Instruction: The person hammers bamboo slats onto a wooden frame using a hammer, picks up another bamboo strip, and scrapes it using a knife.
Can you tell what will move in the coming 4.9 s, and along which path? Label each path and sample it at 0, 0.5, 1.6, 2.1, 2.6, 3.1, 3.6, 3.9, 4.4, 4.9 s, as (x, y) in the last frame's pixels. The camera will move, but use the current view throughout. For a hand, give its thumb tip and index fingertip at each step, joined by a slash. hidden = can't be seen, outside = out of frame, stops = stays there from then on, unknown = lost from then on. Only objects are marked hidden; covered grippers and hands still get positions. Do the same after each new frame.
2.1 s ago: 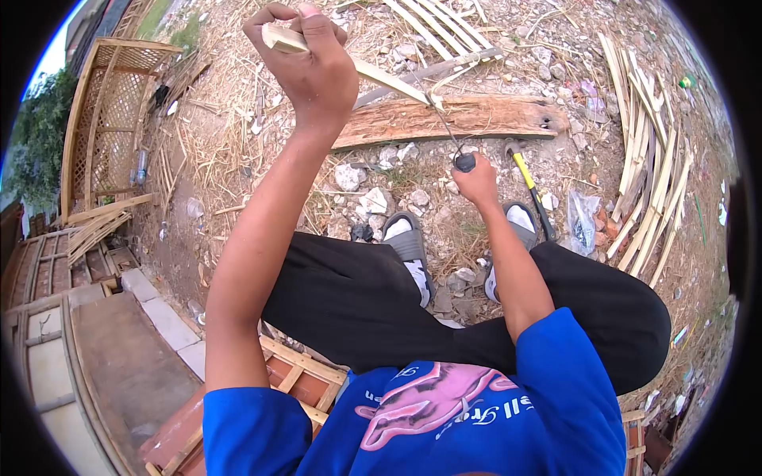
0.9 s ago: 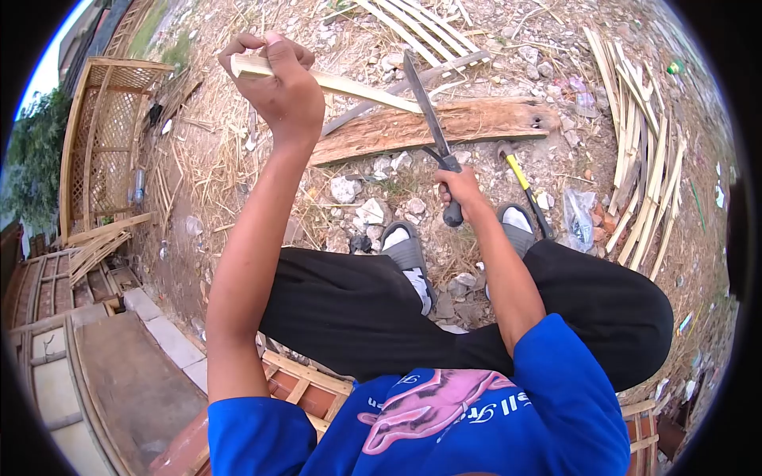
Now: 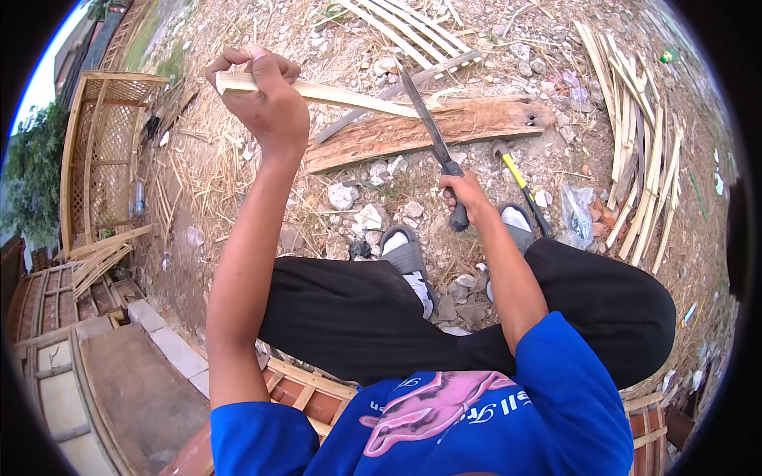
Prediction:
long knife with black handle: (433, 134) (439, 149) (445, 151) (436, 129) (361, 127) (429, 154) (424, 143) (429, 136) (401, 136) (422, 138)
left hand: (260, 51)/(243, 56) (265, 50)/(248, 55) (262, 53)/(247, 57) (227, 67)/(243, 68) (206, 92)/(249, 90) (215, 84)/(255, 86) (209, 94)/(251, 92) (206, 88)/(251, 86) (198, 91)/(245, 86) (202, 95)/(251, 91)
right hand: (439, 182)/(444, 182) (450, 198)/(459, 190) (455, 205)/(462, 200) (433, 183)/(442, 176) (389, 182)/(400, 164) (439, 203)/(449, 197) (430, 188)/(439, 181) (433, 197)/(438, 194) (418, 191)/(428, 180) (421, 196)/(431, 192)

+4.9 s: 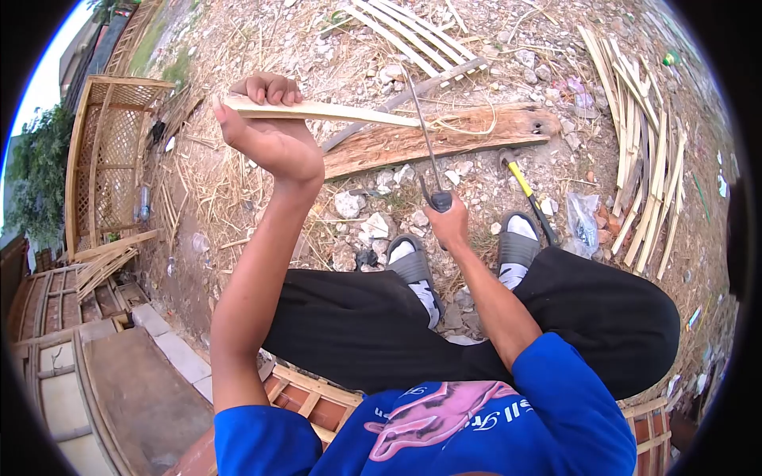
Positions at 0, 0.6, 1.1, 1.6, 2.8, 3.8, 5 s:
pale bamboo strip: (326, 112) (328, 112) (320, 104) (322, 109) (316, 101) (320, 97) (325, 91)
long knife with black handle: (429, 148) (444, 158) (369, 134) (438, 155) (435, 150) (444, 154) (444, 153)
left hand: (210, 106)/(259, 102) (222, 104)/(260, 99) (214, 93)/(254, 88) (215, 94)/(249, 95) (201, 93)/(239, 88) (199, 99)/(256, 85) (197, 92)/(259, 71)
right hand: (428, 206)/(438, 202) (452, 207)/(458, 203) (406, 196)/(416, 176) (443, 214)/(454, 206) (433, 205)/(437, 201) (442, 209)/(445, 207) (453, 206)/(462, 200)

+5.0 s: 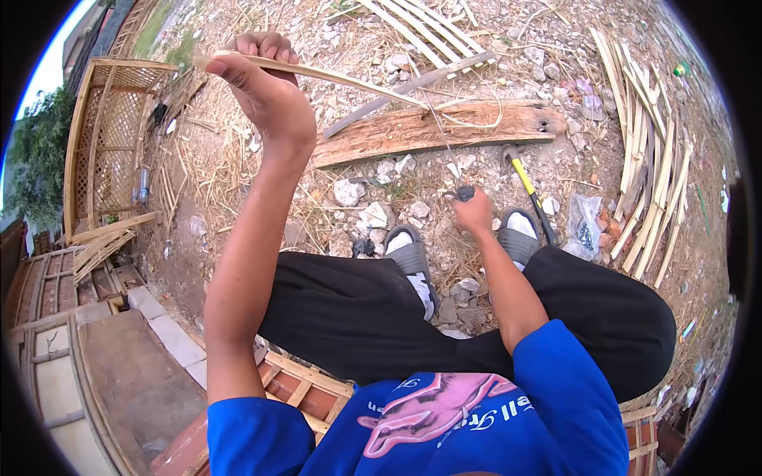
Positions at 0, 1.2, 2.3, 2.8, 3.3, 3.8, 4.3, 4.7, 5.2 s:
pale bamboo strip: (326, 75) (332, 75) (326, 82) (313, 92) (321, 81) (330, 81) stops
long knife with black handle: (448, 145) (445, 134) (413, 122) (385, 109) (385, 113) (411, 122) (439, 147) (378, 119) (366, 116)
left hand: (193, 72)/(259, 52) (202, 60)/(255, 42) (209, 65)/(258, 87) (196, 75)/(247, 93) (210, 53)/(270, 76) (215, 55)/(276, 81) (209, 61)/(271, 85) (201, 72)/(263, 92) (206, 73)/(265, 94)
right hand: (454, 199)/(463, 194) (452, 188)/(461, 181) (424, 170)/(435, 161) (397, 169)/(411, 146) (400, 168)/(413, 147) (419, 177)/(431, 161) (448, 195)/(457, 187) (389, 168)/(403, 149) (379, 171)/(392, 147)

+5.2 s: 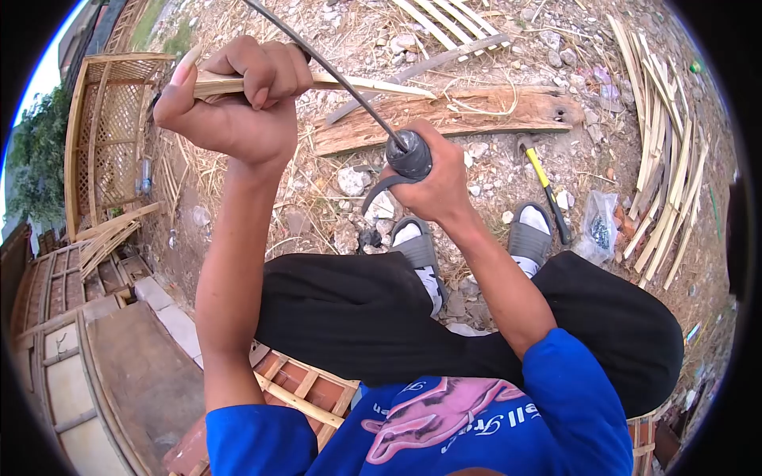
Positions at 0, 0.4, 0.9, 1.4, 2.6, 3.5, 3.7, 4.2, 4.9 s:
pale bamboo strip: (321, 81) (301, 87) (301, 89) (320, 86) (318, 85) (318, 88) (318, 83) (316, 88) (311, 86)
long knife with black handle: (369, 109) (368, 109) (378, 108) (457, 137) (413, 116) (455, 127) (440, 122) (410, 117) (398, 107)
left hand: (166, 83)/(242, 98) (154, 98)/(223, 105) (159, 92)/(232, 103) (178, 75)/(248, 95) (165, 92)/(229, 102) (162, 105)/(229, 110) (160, 102)/(222, 104) (157, 109)/(219, 112) (157, 109)/(226, 110)
right hand: (385, 172)/(400, 144) (391, 172)/(406, 149) (399, 159)/(413, 141) (468, 192)/(476, 184) (431, 173)/(445, 154) (463, 180)/(474, 169) (453, 176)/(464, 160) (429, 175)/(442, 157) (418, 165)/(432, 148)

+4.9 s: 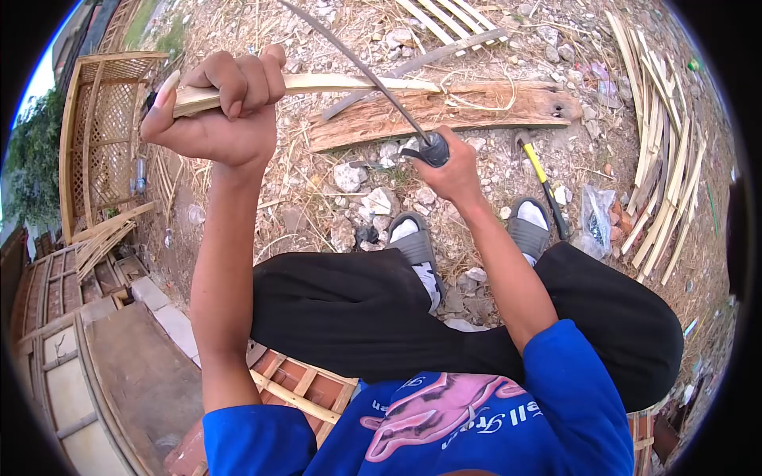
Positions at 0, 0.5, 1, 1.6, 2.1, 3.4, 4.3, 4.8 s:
pale bamboo strip: (307, 82) (306, 82) (306, 77) (302, 77) (302, 78) (309, 72) (335, 75) (328, 81)
long knife with black handle: (395, 102) (377, 105) (405, 107) (422, 101) (436, 111) (447, 120) (400, 99) (428, 97)
left hand: (148, 108)/(219, 108) (154, 104)/(223, 106) (149, 94)/(219, 95) (150, 92)/(220, 94) (151, 92)/(217, 96) (146, 89)/(217, 91) (125, 113)/(248, 115) (153, 88)/(238, 120)
right hand: (416, 161)/(430, 144) (410, 161)/(424, 143) (420, 169)/(431, 148) (430, 162)/(442, 151) (449, 163)/(458, 156) (454, 172)/(463, 163) (417, 160)/(428, 138) (447, 149)/(454, 129)

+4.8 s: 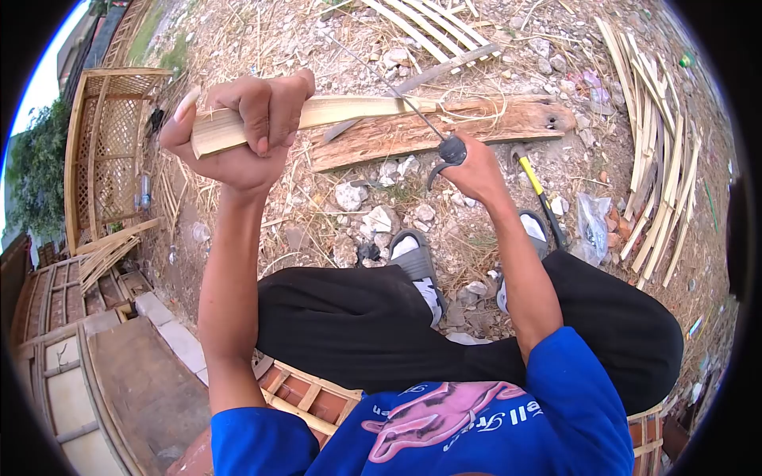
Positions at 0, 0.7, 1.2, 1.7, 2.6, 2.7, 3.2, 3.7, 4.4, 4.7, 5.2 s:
pale bamboo strip: (324, 109) (352, 115) (358, 110) (341, 90) (347, 86) (348, 87) (345, 89) (337, 89) (322, 92) (317, 95) (299, 95)
long knife with black handle: (423, 117) (412, 110) (445, 120) (451, 123) (422, 104) (410, 100) (415, 110) (428, 116) (443, 145) (468, 148) (445, 135)
left hand: (168, 115)/(245, 145) (199, 104)/(268, 147) (190, 96)/(274, 143) (134, 134)/(264, 100) (189, 50)/(240, 97) (190, 54)/(240, 104) (200, 50)/(226, 110) (204, 57)/(226, 110) (194, 47)/(213, 103) (180, 53)/(212, 101) (166, 92)/(199, 90)
right hand: (441, 167)/(449, 147) (444, 166)/(450, 149) (470, 173)/(478, 153) (469, 177)/(475, 169) (438, 161)/(446, 145) (429, 158)/(439, 142) (431, 165)/(441, 146) (438, 172)/(448, 158) (453, 200)/(464, 188) (473, 203)/(480, 199) (449, 194)/(462, 183)

